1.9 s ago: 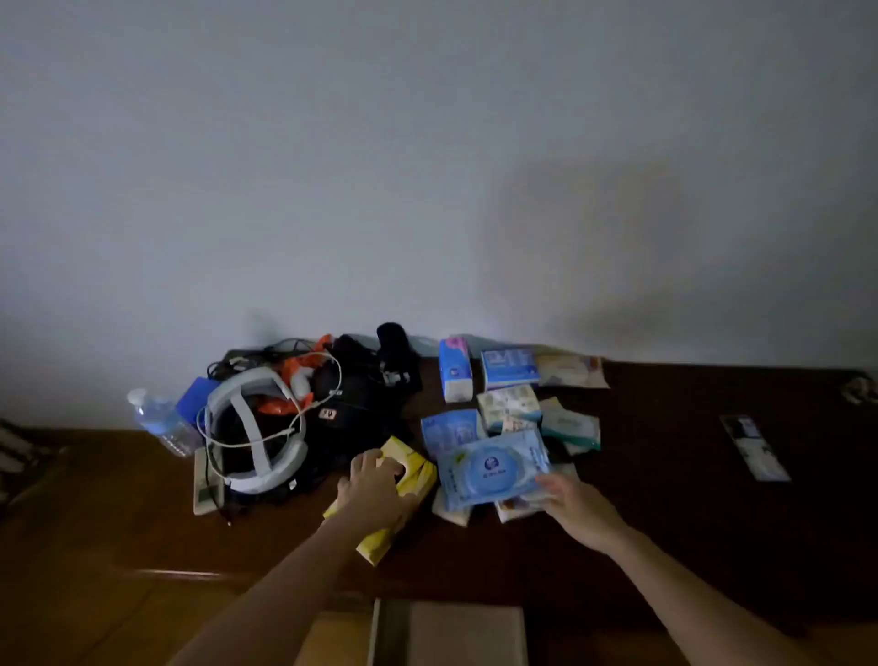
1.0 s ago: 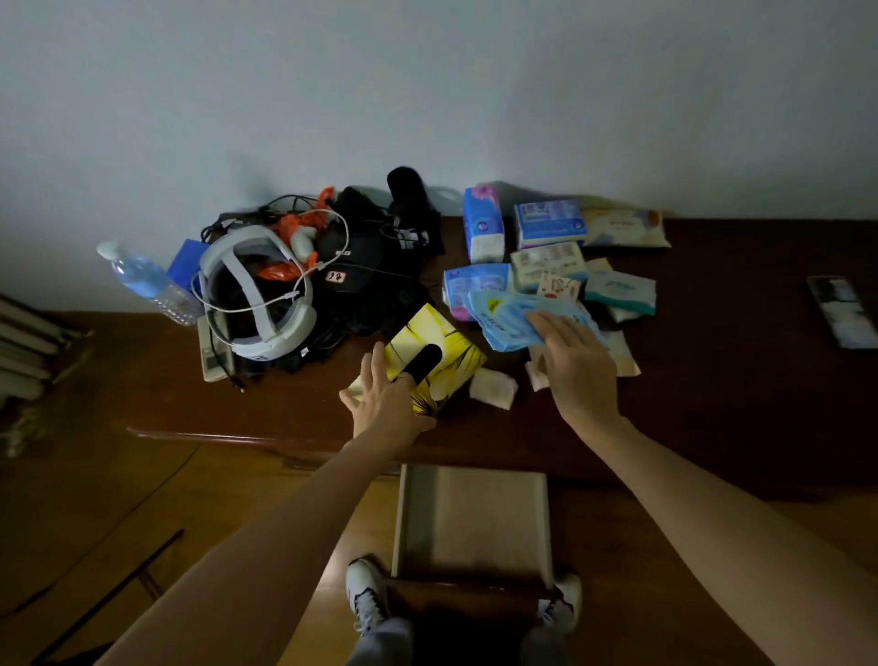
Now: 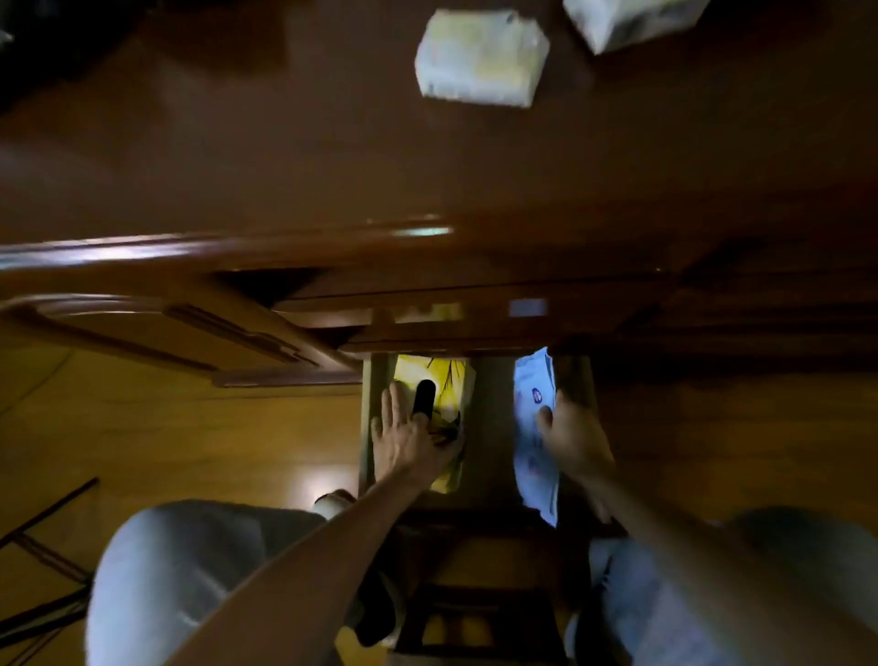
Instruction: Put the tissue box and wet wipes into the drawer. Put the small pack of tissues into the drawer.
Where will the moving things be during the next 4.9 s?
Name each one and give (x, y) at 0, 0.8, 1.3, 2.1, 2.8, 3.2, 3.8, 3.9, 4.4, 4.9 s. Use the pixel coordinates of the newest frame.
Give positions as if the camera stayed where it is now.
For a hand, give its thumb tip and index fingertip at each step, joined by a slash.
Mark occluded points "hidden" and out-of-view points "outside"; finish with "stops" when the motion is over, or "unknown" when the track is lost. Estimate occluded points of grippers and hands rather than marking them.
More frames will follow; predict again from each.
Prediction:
yellow tissue box: (429, 415) (403, 466) (405, 460) (406, 469) stops
large light-blue wet wipes pack: (536, 433) (534, 434) (516, 431) (473, 454) hidden hidden (474, 451) stops
small cream pocket tissue pack: (480, 58) (480, 58) (480, 58) (480, 58) (506, 55) (474, 19) (507, 405) (494, 421) (527, 471) (539, 491)
small cream pocket tissue pack: (631, 16) (631, 16) (631, 16) (631, 16) outside outside (564, 389) (542, 423) (562, 491) (567, 494)
left hand: (464, 436)/(427, 436) (445, 475)/(403, 443) (446, 469)/(415, 417) (427, 433)/(408, 403) (505, 106)/(494, 37) (503, 20)/outside (514, 423)/(499, 362) (502, 432)/(495, 387) (514, 470)/(518, 452) (527, 493)/(540, 468)
right hand: (543, 406)/(552, 418) (520, 425)/(535, 420) (503, 463)/(506, 410) (475, 441)/(473, 412) (592, 36)/outside (538, 9)/outside (518, 419)/(574, 346) (524, 456)/(541, 384) (580, 486)/(583, 482) (582, 477)/(588, 482)

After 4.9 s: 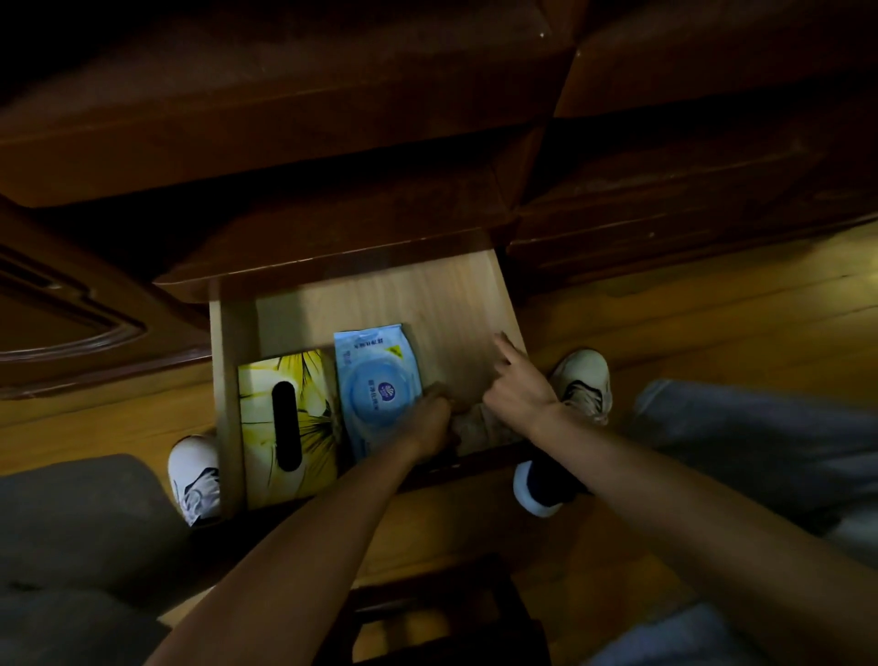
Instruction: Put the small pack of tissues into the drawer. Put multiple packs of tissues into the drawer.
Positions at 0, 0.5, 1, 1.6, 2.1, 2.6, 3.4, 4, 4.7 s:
pocket tissue pack with red print: outside outside outside outside outside (327, 183) (456, 375) (459, 382) (436, 483)
white-blue pocket tissue pack with red print: hidden hidden hidden hidden hidden (463, 153) (482, 347) (486, 382) (490, 472)
left hand: (454, 436)/(465, 406) (361, 350)/(383, 334) unknown
right hand: (512, 399)/(521, 405) (478, 348)/(466, 337) unknown

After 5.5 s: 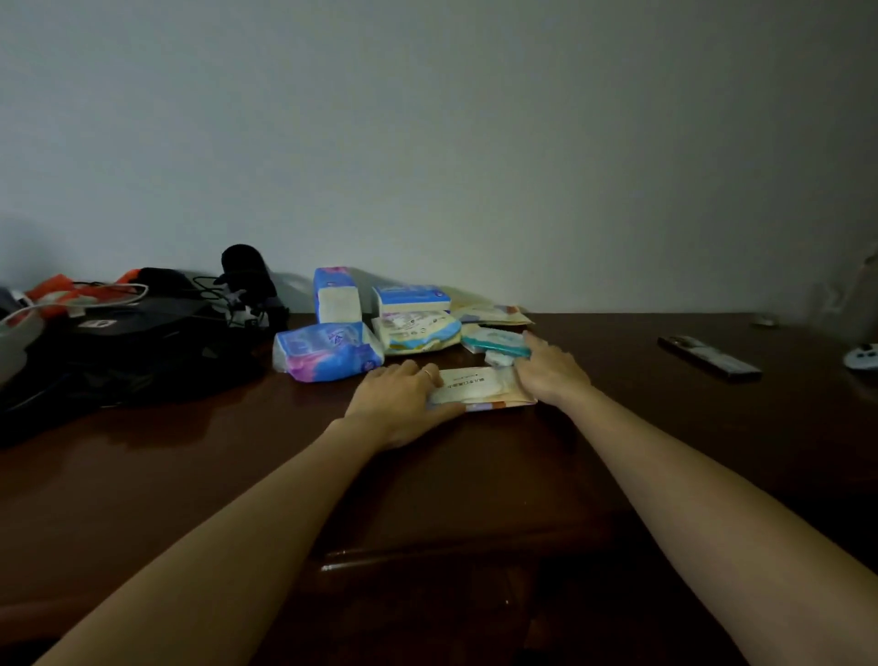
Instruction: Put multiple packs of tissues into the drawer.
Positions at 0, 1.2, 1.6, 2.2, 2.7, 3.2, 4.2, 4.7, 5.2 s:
teal and white wipes pack: (497, 342) (505, 410) outside outside outside stops
small white-yellow pocket tissue pack: (499, 358) (486, 412) outside outside outside outside outside outside outside
small white-yellow pocket tissue pack: (469, 331) hidden outside outside outside outside outside outside outside
cream and lavender wet wipes pack: (473, 389) (422, 394) (411, 402) stops
left hand: (463, 407)/(440, 380) (419, 440)/(394, 407) outside outside outside outside outside outside outside
right hand: (519, 356)/(523, 330) (490, 410)/(497, 389) outside/(410, 659) outside outside outside outside outside outside

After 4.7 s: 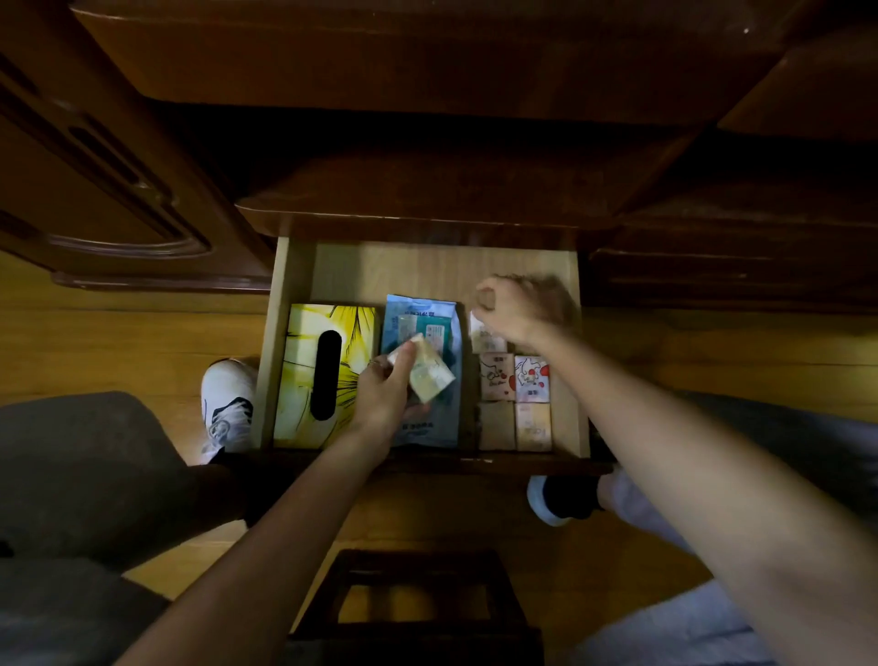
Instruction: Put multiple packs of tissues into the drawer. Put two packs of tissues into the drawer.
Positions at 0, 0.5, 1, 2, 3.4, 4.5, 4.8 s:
small white-yellow pocket tissue pack: (425, 368) (430, 376) (515, 310) hidden hidden hidden hidden
left hand: (411, 343)/(416, 357) (418, 356)/(419, 362) (416, 330)/(422, 339) (488, 364)/(492, 329) unknown
right hand: (475, 308)/(479, 290) (503, 344)/(485, 331) (527, 310)/(513, 287) (521, 332)/(508, 304) unknown

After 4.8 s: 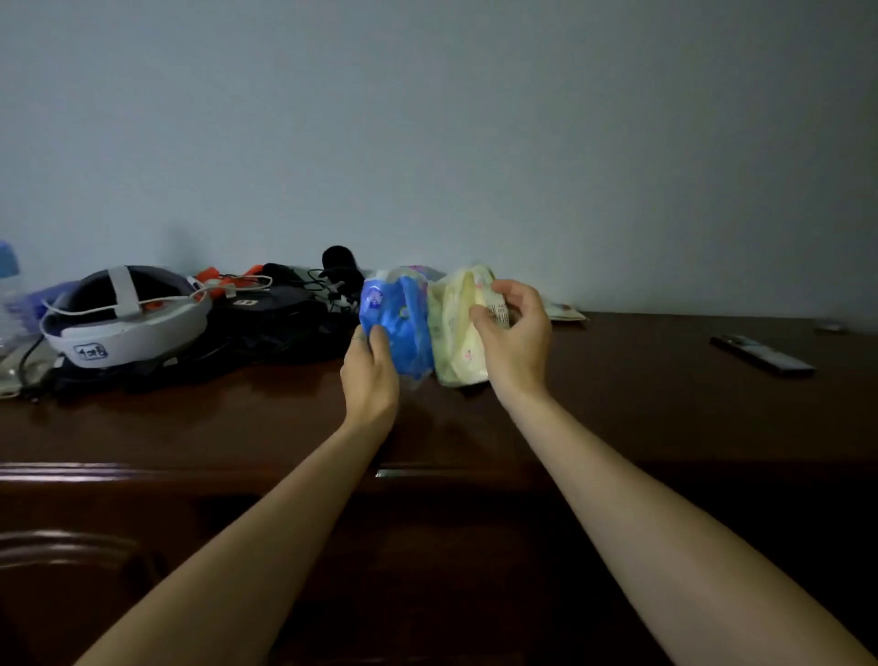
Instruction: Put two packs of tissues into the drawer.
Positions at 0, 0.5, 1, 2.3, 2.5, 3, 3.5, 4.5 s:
blue and pink soft tissue pack: (397, 325) (422, 632) outside outside outside outside stops
pale yellow soft tissue pack: (465, 327) (484, 623) outside outside outside outside stops
left hand: (378, 330)/(391, 346) (416, 649)/(436, 615) outside outside outside outside outside outside
right hand: (476, 308)/(487, 287) (520, 588)/(533, 545) outside outside outside outside outside outside

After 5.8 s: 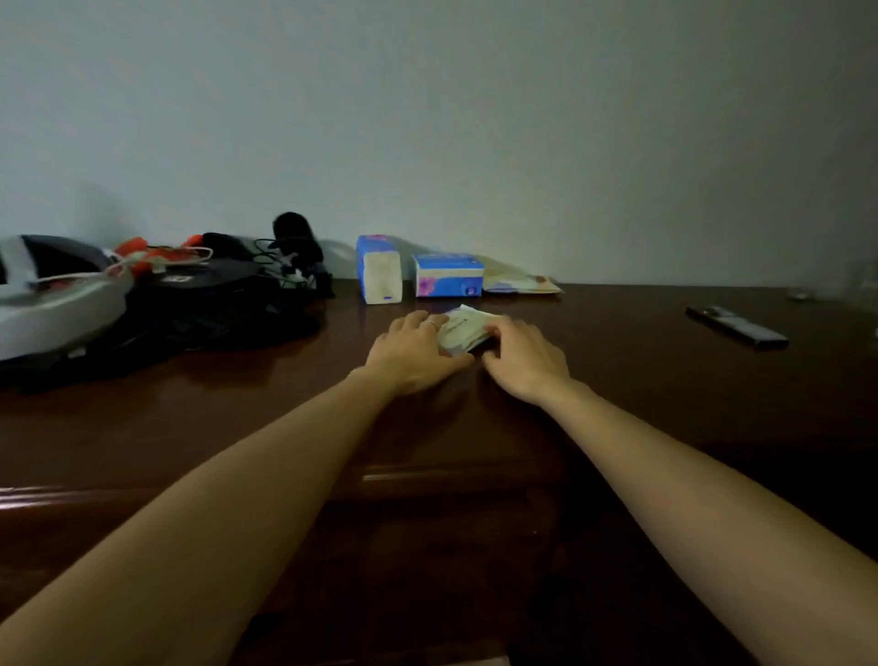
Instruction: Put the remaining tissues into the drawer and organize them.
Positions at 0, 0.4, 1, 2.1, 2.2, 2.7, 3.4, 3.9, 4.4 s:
cream and lavender wet wipes pack: (462, 331) (460, 305) (441, 338) outside outside outside outside outside outside
cream and lavender wet wipes pack: (520, 283) (522, 283) (531, 318) outside outside outside outside outside outside
left hand: (472, 357)/(443, 316) (465, 317)/(449, 290) (449, 349)/(429, 329) outside outside outside outside outside outside
right hand: (483, 351)/(486, 323) (501, 303)/(502, 290) (509, 340)/(512, 327) outside outside outside outside outside outside

